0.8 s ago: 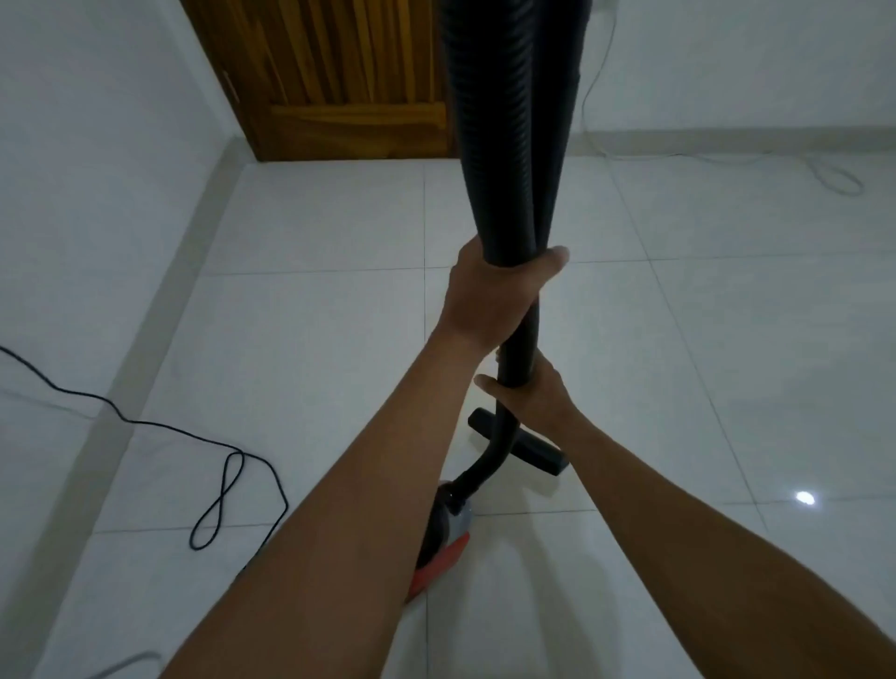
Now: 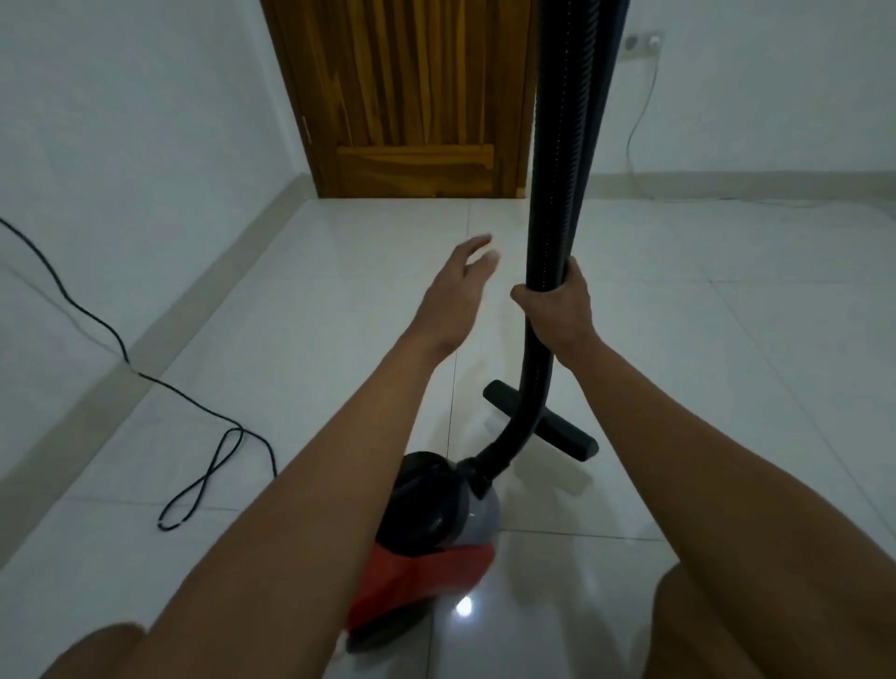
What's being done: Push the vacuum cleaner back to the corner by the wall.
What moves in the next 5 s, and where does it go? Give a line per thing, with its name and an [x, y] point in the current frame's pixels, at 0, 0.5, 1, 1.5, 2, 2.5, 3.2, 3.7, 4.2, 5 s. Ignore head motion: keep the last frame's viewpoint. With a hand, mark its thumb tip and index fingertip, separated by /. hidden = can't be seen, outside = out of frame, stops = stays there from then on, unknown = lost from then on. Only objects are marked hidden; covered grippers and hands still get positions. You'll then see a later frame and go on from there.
red canister vacuum cleaner: [427, 543] [427, 543] [427, 543] [427, 543] [409, 552] [408, 544] [413, 552] [451, 403] [393, 2] outside
black vacuum hose and wand: [554, 231] [517, 259] [493, 269] [499, 248] [517, 277] [523, 283] [547, 291] outside hidden outside
left hand: [500, 253]/[496, 240] [332, 571]/[374, 476] [328, 556]/[372, 469] [375, 479]/[386, 481] [449, 488]/[424, 510] [452, 478]/[426, 489] [454, 490]/[438, 487] [517, 320]/[502, 311] outside outside
right hand: [514, 295]/[536, 272] [482, 314]/[504, 294] [470, 320]/[491, 300] [472, 317]/[495, 298] [488, 315]/[514, 300] [494, 311]/[518, 298] [516, 319]/[542, 311] outside outside outside

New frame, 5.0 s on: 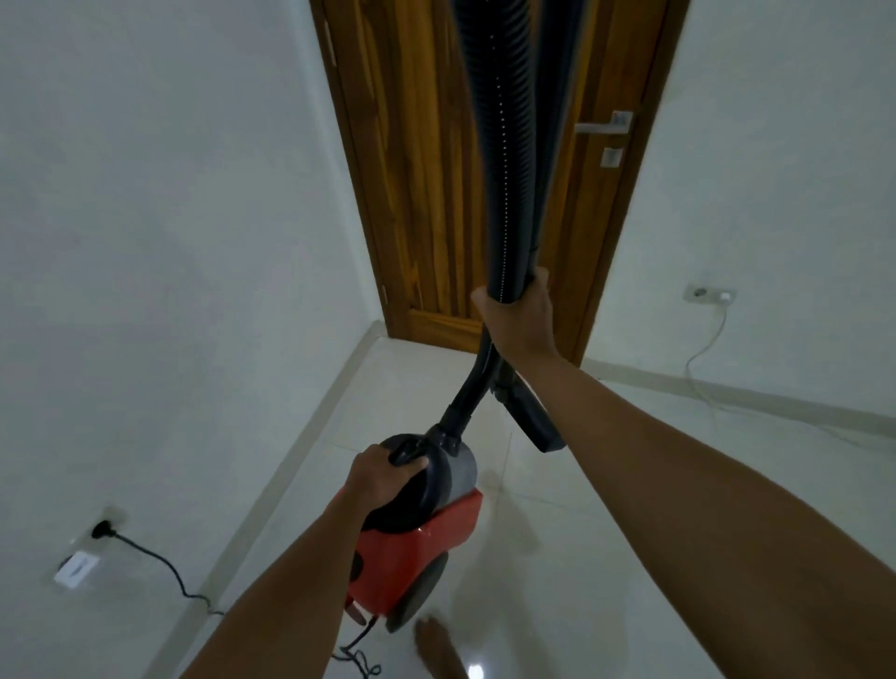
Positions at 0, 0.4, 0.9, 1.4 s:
red canister vacuum cleaner: [413, 529] [389, 403] [373, 328] [353, 321]
black vacuum hose and wand: [512, 252] [452, 183] [409, 155] [379, 202]
left hand: [427, 459]/[404, 460] [399, 350]/[381, 359] [379, 286]/[364, 296] [356, 288]/[351, 300]
right hand: [479, 300]/[507, 278] [423, 213]/[446, 203] [384, 171]/[402, 170] [357, 211]/[371, 216]

